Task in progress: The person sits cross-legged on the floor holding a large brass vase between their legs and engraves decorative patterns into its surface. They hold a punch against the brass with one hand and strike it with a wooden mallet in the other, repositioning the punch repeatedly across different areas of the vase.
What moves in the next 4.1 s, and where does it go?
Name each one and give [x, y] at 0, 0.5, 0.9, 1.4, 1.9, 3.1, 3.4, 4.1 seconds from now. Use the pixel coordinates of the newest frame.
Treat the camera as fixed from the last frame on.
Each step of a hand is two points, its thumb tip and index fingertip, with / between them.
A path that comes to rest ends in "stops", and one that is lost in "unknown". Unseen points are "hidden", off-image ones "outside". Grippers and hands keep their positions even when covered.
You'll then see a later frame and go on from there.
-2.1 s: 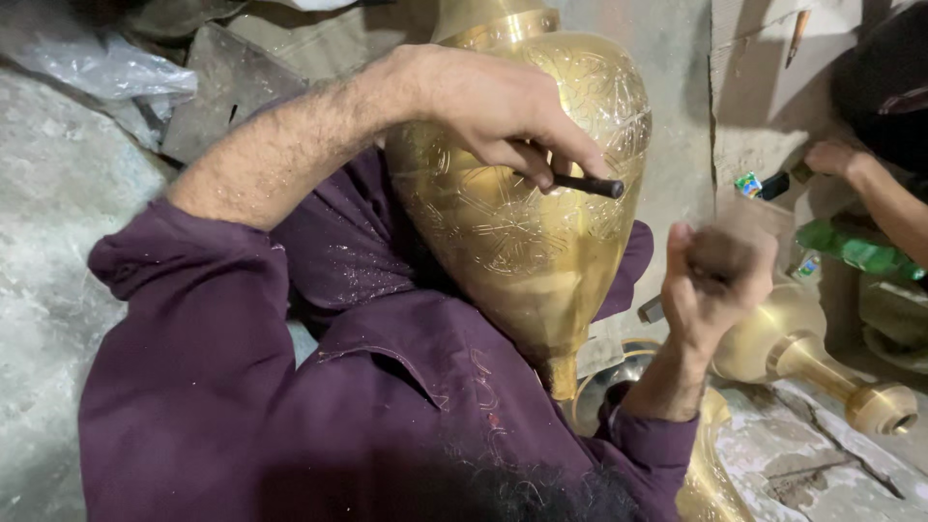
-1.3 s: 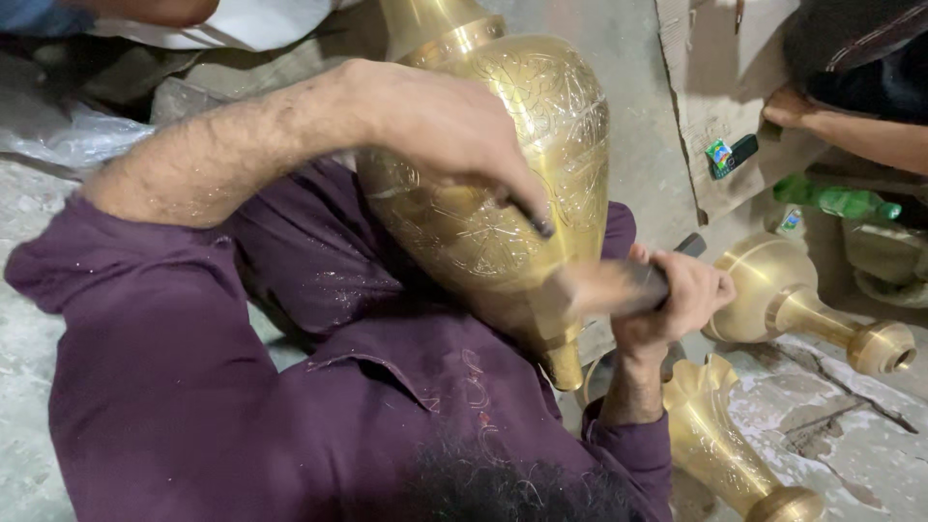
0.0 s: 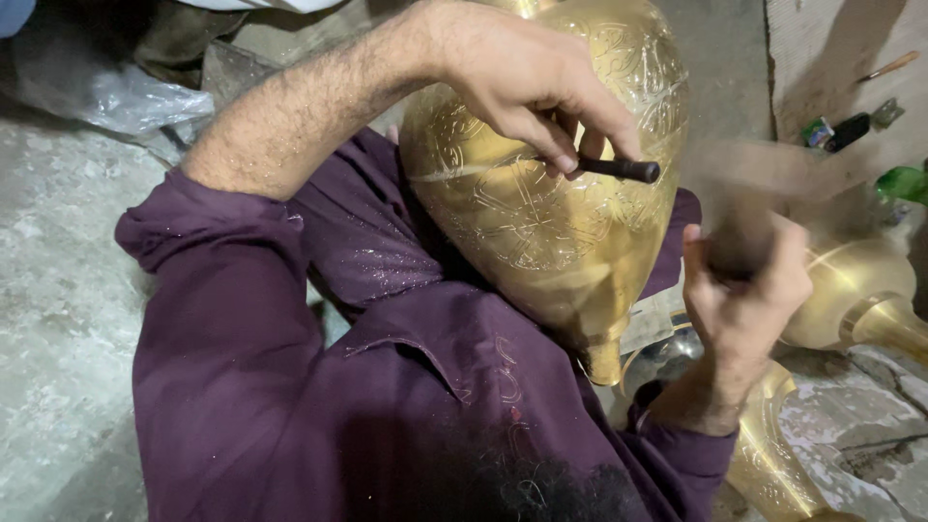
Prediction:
dark metal engraving punch: [609, 168] [593, 120] [605, 133] [599, 131] [547, 114] [515, 133] [537, 116] [580, 135]
wooden bar mallet: [737, 215] [727, 158] [841, 132] [876, 127] [865, 36] [650, 62] [678, 85] [776, 105]
large engraved brass vase: [548, 174] [557, 188] [556, 196] [556, 191] [548, 189] [527, 185] [527, 186] [539, 198]
left hand: [570, 177]/[638, 165] [564, 156]/[607, 103] [571, 156]/[624, 106] [569, 160]/[607, 104] [541, 150]/[542, 92] [529, 163]/[521, 125] [543, 150]/[539, 96] [551, 159]/[576, 113]
right hand: [699, 228]/[747, 219] [710, 213]/[766, 196] [769, 202]/[812, 179] [792, 175]/[830, 152] [818, 110]/[843, 63] [763, 93]/[782, 58] [780, 103]/[812, 79] [821, 166]/[829, 170]

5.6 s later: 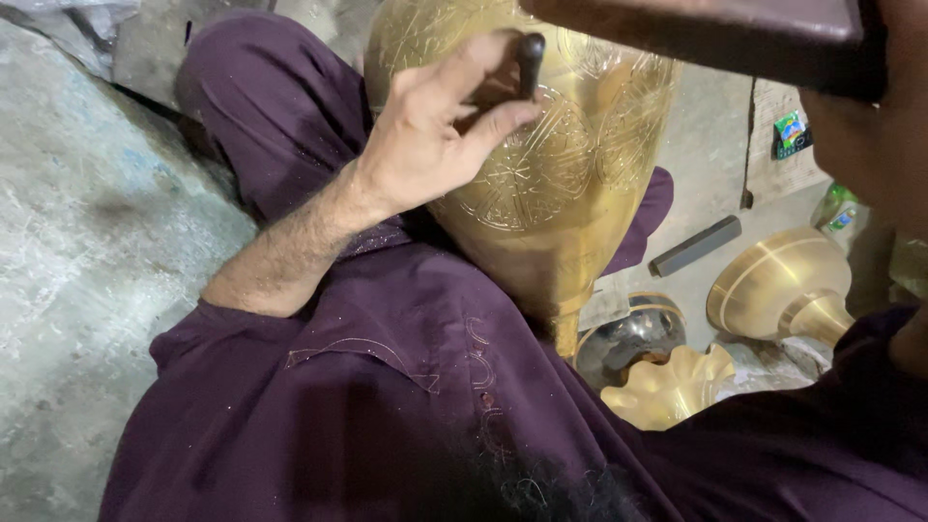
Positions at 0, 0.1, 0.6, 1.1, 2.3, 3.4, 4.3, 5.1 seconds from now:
dark metal engraving punch: [529, 70] [527, 56] [536, 63] [571, 77] [635, 55] [557, 31] [492, 49] [577, 39]
wooden bar mallet: [710, 32] [697, 36] [875, 48] [847, 75] [709, 116] [821, 44] outside [725, 21]
large engraved brass vase: [534, 138] [530, 134] [539, 141] [544, 141] [543, 130] [556, 128] [552, 133] [546, 124]
left hand: [527, 108]/[525, 39] [531, 96]/[522, 25] [532, 106]/[531, 39] [546, 115]/[576, 55] [584, 93]/[651, 28] [534, 79]/outside [508, 92]/[495, 34] [553, 81]/[595, 15]
right hand: [785, 84]/[801, 45] [777, 64]/[785, 25] [782, 84]/[785, 74] [795, 117]/[814, 103] [720, 175]/[772, 142] [773, 54]/[766, 70] [777, 31]/[785, 45] [769, 99]/[826, 36]

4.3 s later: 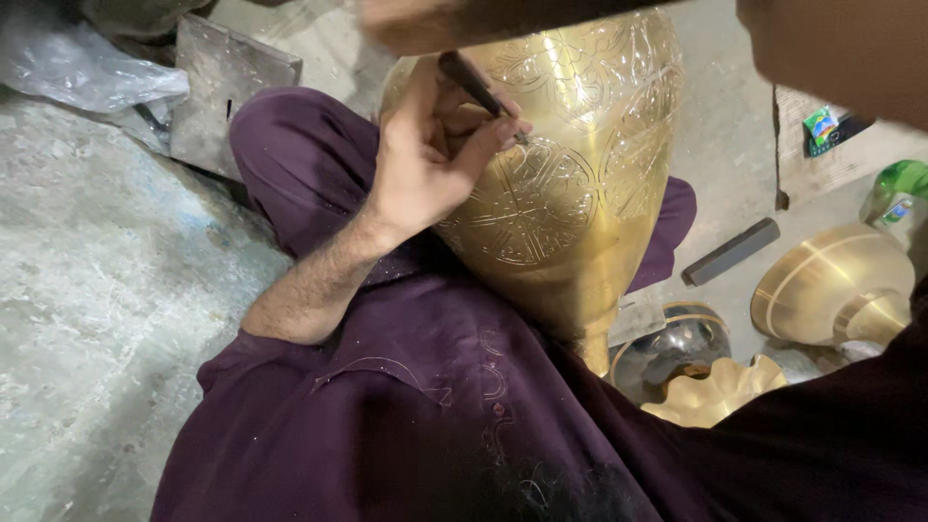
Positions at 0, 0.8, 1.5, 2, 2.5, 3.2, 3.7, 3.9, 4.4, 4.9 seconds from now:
dark metal engraving punch: [480, 91] [557, 74] [602, 170] [600, 134] [562, 87] [586, 158] [579, 134] [557, 103] [471, 99] [464, 101]
wooden bar mallet: [522, 17] [705, 34] [809, 266] [737, 175] [776, 73] [752, 191] [745, 157] [740, 95] [644, 38] [690, 3]
left hand: [500, 126]/[481, 79] [539, 113]/[571, 50] [551, 177]/[633, 162] [551, 154]/[620, 112] [530, 131]/[566, 63] [537, 175]/[610, 145] [539, 159]/[598, 117] [530, 140]/[565, 74] [491, 137]/[476, 88] [483, 141]/[471, 104]
right hand: [763, 35]/[775, 45] [760, 102]/[809, 38] [709, 246]/[770, 230] [726, 201]/[792, 165] [756, 131]/[810, 89] [709, 223]/[757, 206] [780, 186]/[802, 156] [781, 148]/[789, 114] [749, 82]/[764, 41] [730, 76]/[755, 34]

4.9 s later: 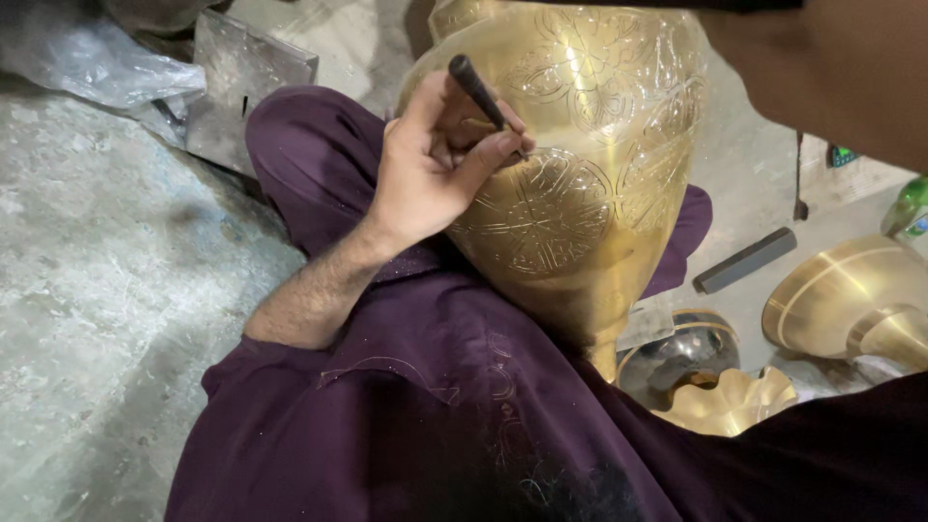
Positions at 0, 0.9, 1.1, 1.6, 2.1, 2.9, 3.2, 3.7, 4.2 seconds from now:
dark metal engraving punch: [486, 103] [596, 182] [595, 200] [639, 176] [623, 147] [497, 124] [512, 140] [596, 126] [613, 211]
wooden bar mallet: [725, 4] [750, 232] [718, 212] [810, 253] [806, 187] [650, 64] [562, 71] [801, 104] [735, 281]
large engraved brass vase: [563, 162] [546, 160] [548, 163] [550, 167] [554, 173] [551, 177] [554, 186] [554, 172] [548, 167]
left hand: [503, 144]/[492, 106] [552, 184]/[632, 178] [551, 197]/[613, 196] [580, 190]/[659, 170] [576, 171]/[643, 128] [522, 153]/[501, 110] [517, 159]/[505, 125] [558, 164]/[608, 110] [558, 199]/[618, 213]
right hand: [764, 82]/[792, 39] [744, 247]/[796, 223] [722, 248]/[758, 231] [703, 254]/[752, 252] [756, 231]/[809, 215] [781, 107]/[772, 82] [766, 101]/[771, 63] [770, 164]/[787, 166] [684, 248]/[733, 246]

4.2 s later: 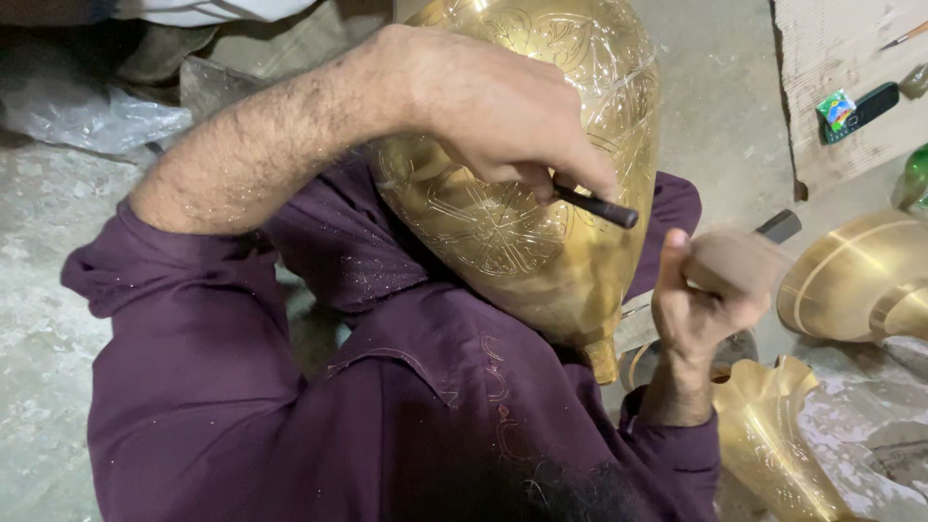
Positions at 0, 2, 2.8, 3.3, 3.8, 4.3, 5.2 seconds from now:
dark metal engraving punch: [593, 204] hidden [604, 97] [615, 119] [617, 184] [586, 241] [521, 98]
wooden bar mallet: [732, 265] [730, 191] [866, 119] [787, 124] [811, 248] [687, 324] [787, 60]
large engraved brass vase: [525, 167] [533, 141] [561, 180] [544, 178] [541, 181] [549, 184] [555, 170]
left hand: [538, 198]/[599, 206] [534, 87]/[533, 79] [557, 142]/[571, 97] [574, 149]/[621, 86] [569, 193]/[628, 181] [553, 207]/[587, 227] [503, 126]/[514, 79]
right hand: [677, 237]/[726, 230] [664, 206]/[697, 190] [830, 174]/[835, 171] [768, 188]/[851, 137] [716, 220]/[806, 243] [680, 250]/[720, 266] [757, 129]/[789, 88]

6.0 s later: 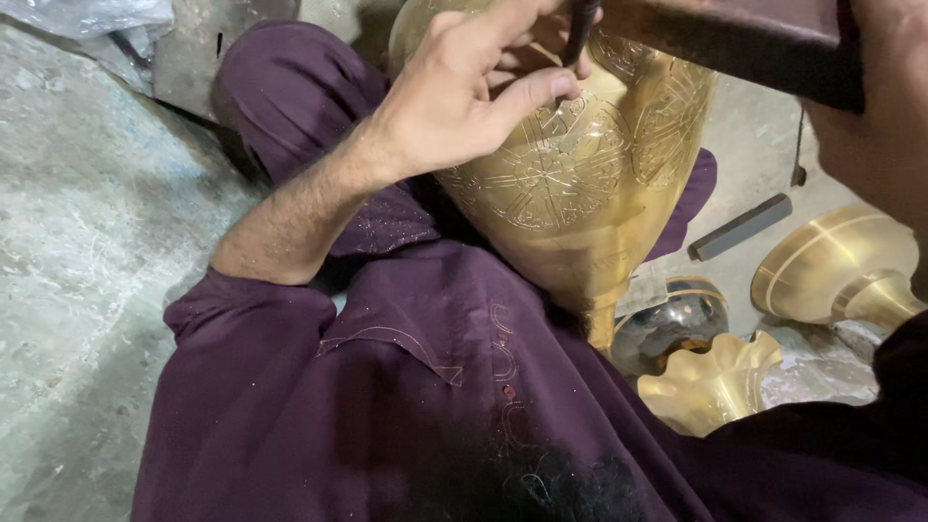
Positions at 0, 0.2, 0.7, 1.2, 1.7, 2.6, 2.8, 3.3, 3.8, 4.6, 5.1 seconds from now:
dark metal engraving punch: [576, 38] [579, 40] [628, 62] [637, 162] [646, 137] outside outside hidden hidden hidden hidden
wooden bar mallet: [740, 43] [793, 42] [878, 100] [746, 238] [693, 197] [787, 184] [698, 192] [703, 189] [711, 194] [709, 204] [714, 200]
large engraved brass vase: [563, 128] [563, 130] [563, 131] [555, 127] [552, 128] [545, 118] stops
left hand: [551, 78]/outside [557, 83]/[569, 6] [574, 103]/[627, 37] [588, 157]/[654, 161] [589, 149]/[666, 143] unknown
right hand: [807, 69]/[830, 24] [811, 81]/[830, 44] [807, 126]/[845, 83] [735, 205]/[778, 208] [694, 229]/[734, 215] [707, 194]/[754, 180] [655, 189]/[685, 169] [657, 187]/[687, 174] [656, 193]/[684, 181] [661, 201]/[689, 188] [664, 201]/[690, 187]

